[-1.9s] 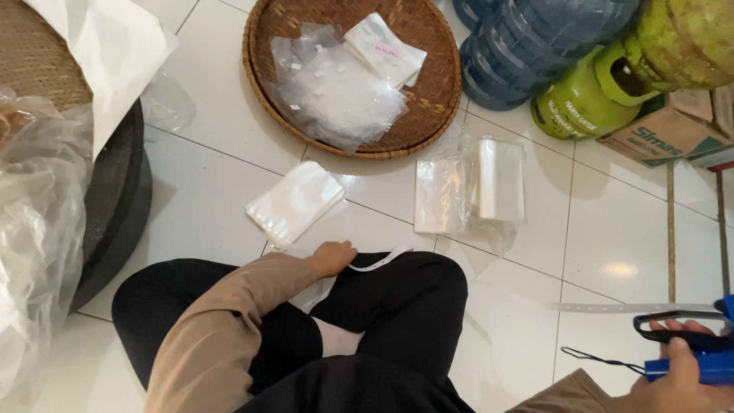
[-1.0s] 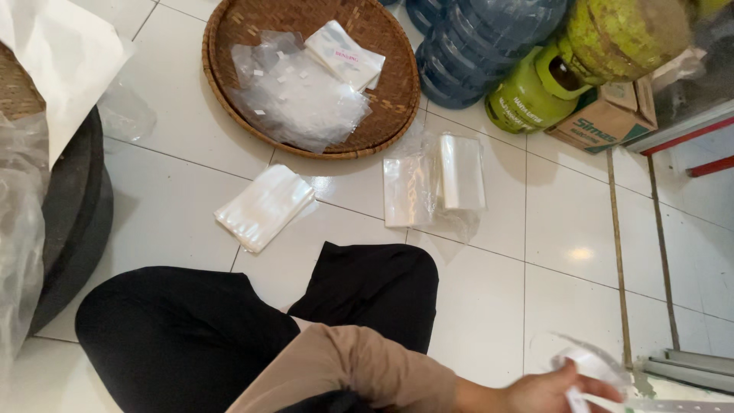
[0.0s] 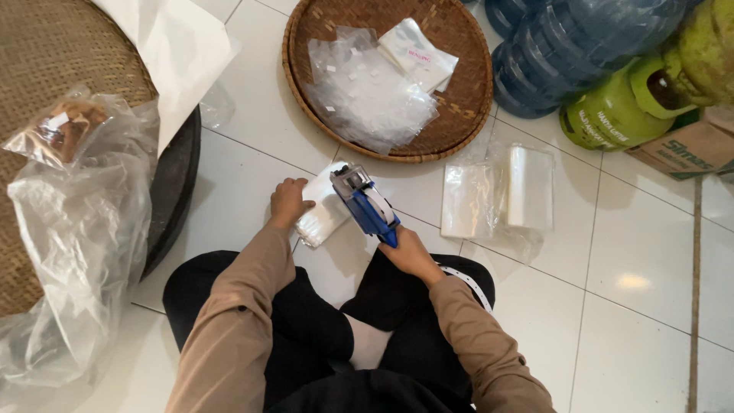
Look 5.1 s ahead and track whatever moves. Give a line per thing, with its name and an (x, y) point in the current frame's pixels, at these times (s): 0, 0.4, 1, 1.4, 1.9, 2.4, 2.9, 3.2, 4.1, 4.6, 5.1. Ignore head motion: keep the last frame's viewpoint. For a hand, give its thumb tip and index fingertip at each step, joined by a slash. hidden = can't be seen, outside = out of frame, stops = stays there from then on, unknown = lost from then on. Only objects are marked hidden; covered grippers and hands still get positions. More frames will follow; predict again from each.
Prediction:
blue price label gun: (367, 204) (352, 205) (390, 208) (439, 197) (443, 192) (371, 202) (353, 215) (389, 209) (388, 195) (352, 206) (386, 207)
small clear plastic bag: (323, 206) (323, 206) (323, 206) (327, 197) (363, 97) (367, 101) hidden hidden hidden hidden hidden
small clear plastic bag: hidden hidden hidden hidden (335, 202) (335, 202) (335, 202) (326, 196) (365, 99) hidden hidden
left hand: (314, 205)/(306, 180) (313, 205)/(308, 181) (307, 197)/(299, 189) (298, 180)/(302, 179) (339, 95)/(324, 87) (313, 204)/(301, 179) (313, 203)/(301, 185) (298, 185)/(298, 185) (324, 194)/(311, 170) (314, 208)/(302, 186) (310, 203)/(297, 189)
right hand: (380, 246)/(388, 237) (371, 244)/(380, 237) (402, 246)/(404, 245) (436, 227)/(431, 225) (437, 222)/(432, 221) (380, 242)/(390, 237) (371, 253)/(384, 247) (403, 247)/(408, 247) (393, 233)/(402, 234) (367, 243)/(382, 237) (399, 245)/(407, 244)

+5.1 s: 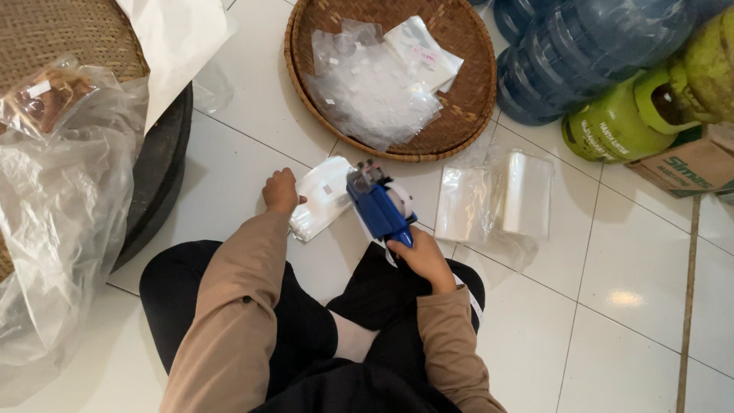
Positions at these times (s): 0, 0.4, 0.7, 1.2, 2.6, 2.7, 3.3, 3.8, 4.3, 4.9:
blue price label gun: (380, 204) (427, 186) (437, 180) (393, 188) (428, 177) (430, 178) (366, 192) (354, 209) (413, 190) (400, 188)
small clear plastic bag: (322, 197) (320, 189) (335, 101) (368, 93) hidden hidden hidden hidden hidden hidden
small clear plastic bag: hidden hidden (326, 196) (326, 196) (316, 96) (328, 87) (367, 93) hidden hidden hidden
small clear plastic bag: hidden hidden hidden hidden (322, 197) (322, 197) (322, 197) (322, 197) (314, 147) (369, 91)
left hand: (303, 196)/(290, 181) (286, 174)/(290, 174) (308, 112)/(301, 130) (319, 186)/(305, 157) (290, 117)/(294, 127) (311, 105)/(314, 117) (308, 195)/(293, 170) (304, 193)/(296, 177) (279, 147)/(281, 153) (333, 147)/(322, 121)
right hand: (391, 243)/(399, 243) (418, 219)/(418, 217) (424, 213)/(424, 211) (395, 226)/(400, 226) (418, 215)/(417, 213) (419, 213)/(418, 211) (372, 232)/(384, 229) (375, 246)/(386, 238) (412, 225)/(415, 225) (401, 225)/(404, 225)

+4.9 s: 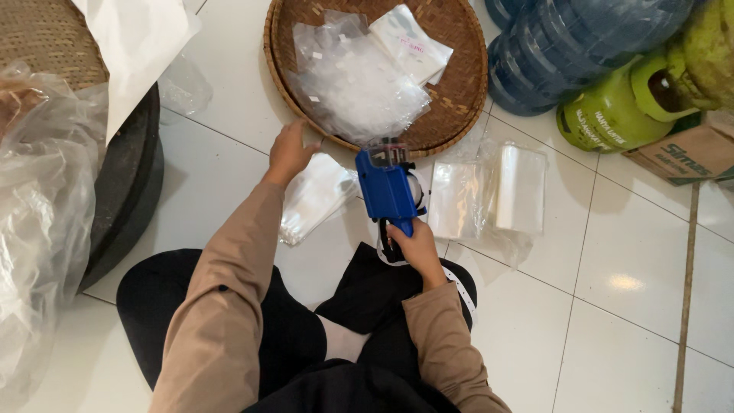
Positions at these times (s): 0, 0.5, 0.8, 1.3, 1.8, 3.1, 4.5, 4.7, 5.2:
blue price label gun: (388, 187) (336, 198) (341, 207) (395, 195) (405, 189) (329, 194) (363, 198) (343, 198) (343, 214)
small clear plastic bag: (314, 197) (314, 197) (314, 197) (312, 194) (302, 149) (351, 88) hidden hidden hidden
left hand: (318, 146)/(305, 119) (293, 196)/(287, 174) (293, 195)/(286, 175) (282, 183)/(280, 179) (283, 141)/(283, 140) (288, 190)/(283, 172) (311, 158)/(294, 130) (295, 196)/(282, 172) (289, 191)/(286, 175)
right hand: (390, 226)/(393, 225) (351, 238)/(365, 232) (363, 246)/(374, 236) (400, 232)/(412, 235) (408, 228)/(413, 228) (343, 237)/(358, 230) (373, 236)/(385, 235) (354, 240)/(370, 236) (364, 250)/(378, 238)

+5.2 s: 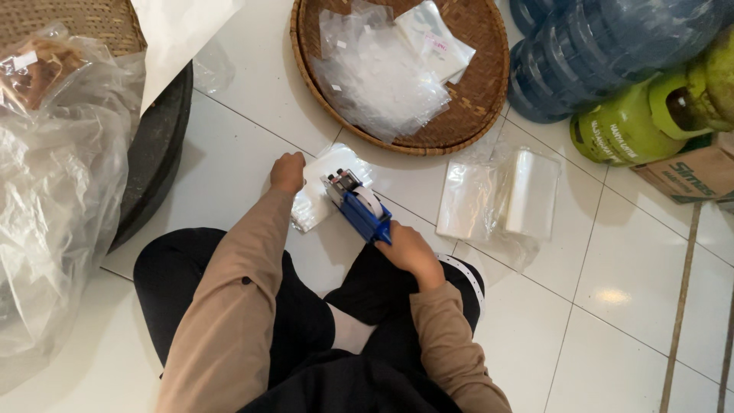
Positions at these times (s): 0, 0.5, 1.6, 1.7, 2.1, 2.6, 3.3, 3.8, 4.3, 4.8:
blue price label gun: (359, 205) (417, 180) (342, 195) (343, 195) (378, 201) (420, 178) (391, 184) (344, 194) (384, 197) (417, 182)
small clear plastic bag: (323, 189) (260, 91) (375, 80) hidden hidden hidden hidden hidden hidden hidden
small clear plastic bag: hidden (320, 189) (320, 189) (320, 189) (320, 189) (296, 127) (378, 76) hidden hidden hidden
small clear plastic bag: hidden hidden hidden hidden hidden (322, 188) (322, 188) (322, 188) (321, 186) (326, 85)
left hand: (304, 178)/(302, 162) (243, 120)/(242, 119) (303, 181)/(299, 162) (303, 180)/(299, 163) (292, 171)/(291, 165) (267, 142)/(265, 138) (324, 151)/(308, 124) (302, 187)/(294, 166) (293, 170)/(291, 167) (313, 107)/(313, 117)
right hand: (377, 243)/(392, 232) (415, 220)/(416, 221) (354, 236)/(370, 229) (356, 237)/(372, 229) (386, 240)/(402, 238) (409, 215)/(411, 214) (385, 233)/(399, 220) (360, 240)/(373, 227) (395, 242)/(403, 232) (405, 222)/(412, 213)

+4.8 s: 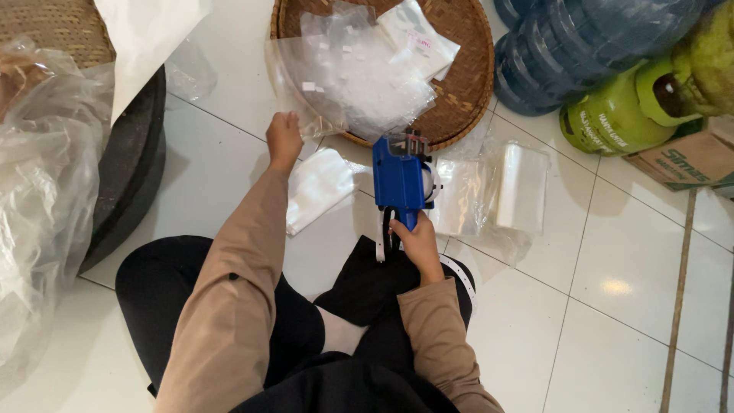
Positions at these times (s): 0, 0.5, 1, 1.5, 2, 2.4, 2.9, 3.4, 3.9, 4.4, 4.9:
blue price label gun: (403, 180) (348, 194) (334, 205) (388, 180) (414, 174) (411, 173) (406, 178) (336, 195) (349, 213) (407, 177) (377, 183)
small clear plastic bag: (307, 87) (358, 80) hidden hidden hidden hidden hidden hidden hidden hidden hidden
small clear plastic bag: (317, 189) (317, 189) (317, 189) (312, 189) (336, 93) (360, 72) (363, 78) hidden hidden hidden hidden
small clear plastic bag: hidden hidden hidden hidden (313, 189) (313, 189) (313, 189) (313, 189) (313, 189) (272, 69) (359, 75)
left hand: (295, 110)/(296, 120) (292, 193)/(283, 167) (293, 191)/(284, 167) (277, 177)/(280, 180) (314, 88)/(318, 93) (327, 58)/(328, 78) (341, 118)/(316, 82) (288, 191)/(283, 166) (289, 190)/(278, 166) (261, 100)/(267, 103) (317, 127)/(297, 106)
right hand: (392, 221)/(399, 212) (361, 239)/(375, 229) (355, 246)/(366, 231) (386, 224)/(397, 215) (401, 212)/(405, 208) (398, 213)/(402, 207) (395, 218)/(401, 210) (350, 238)/(362, 223) (365, 252)/(379, 239) (395, 216)/(400, 210) (377, 228)/(386, 222)

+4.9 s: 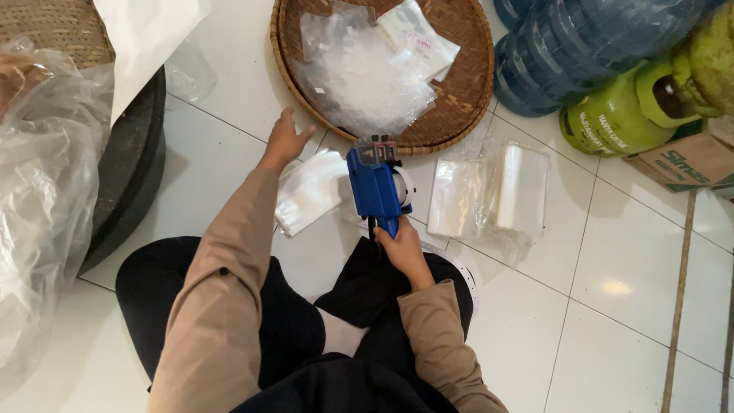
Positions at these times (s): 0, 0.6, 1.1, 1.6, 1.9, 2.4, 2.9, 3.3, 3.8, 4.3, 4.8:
blue price label gun: (377, 184) (330, 197) (379, 193) (401, 184) (388, 185) (342, 194) (349, 213) (396, 183) (402, 185) (406, 181) (392, 185)
small clear plastic bag: (312, 192) (312, 192) (309, 189) (306, 82) (359, 76) hidden hidden hidden hidden hidden hidden
small clear plastic bag: hidden hidden hidden (310, 192) (310, 192) (310, 192) (310, 192) (308, 188) (308, 188) (332, 103) (362, 78)
left hand: (317, 128)/(298, 107) (292, 191)/(279, 168) (280, 173)/(281, 172) (282, 101)/(288, 107) (316, 133)/(302, 114) (294, 185)/(286, 166) (290, 173)/(285, 168) (281, 167)/(283, 167) (279, 163)/(280, 160) (313, 84)/(313, 89) (322, 127)/(308, 106)
right hand: (377, 229)/(387, 223) (345, 240)/(359, 228) (385, 236)/(396, 231) (396, 223)/(401, 217) (385, 225)/(393, 219) (352, 237)/(368, 226) (367, 253)/(381, 239) (393, 224)/(404, 220) (397, 222)/(402, 215) (400, 219)/(405, 214) (390, 227)/(399, 221)

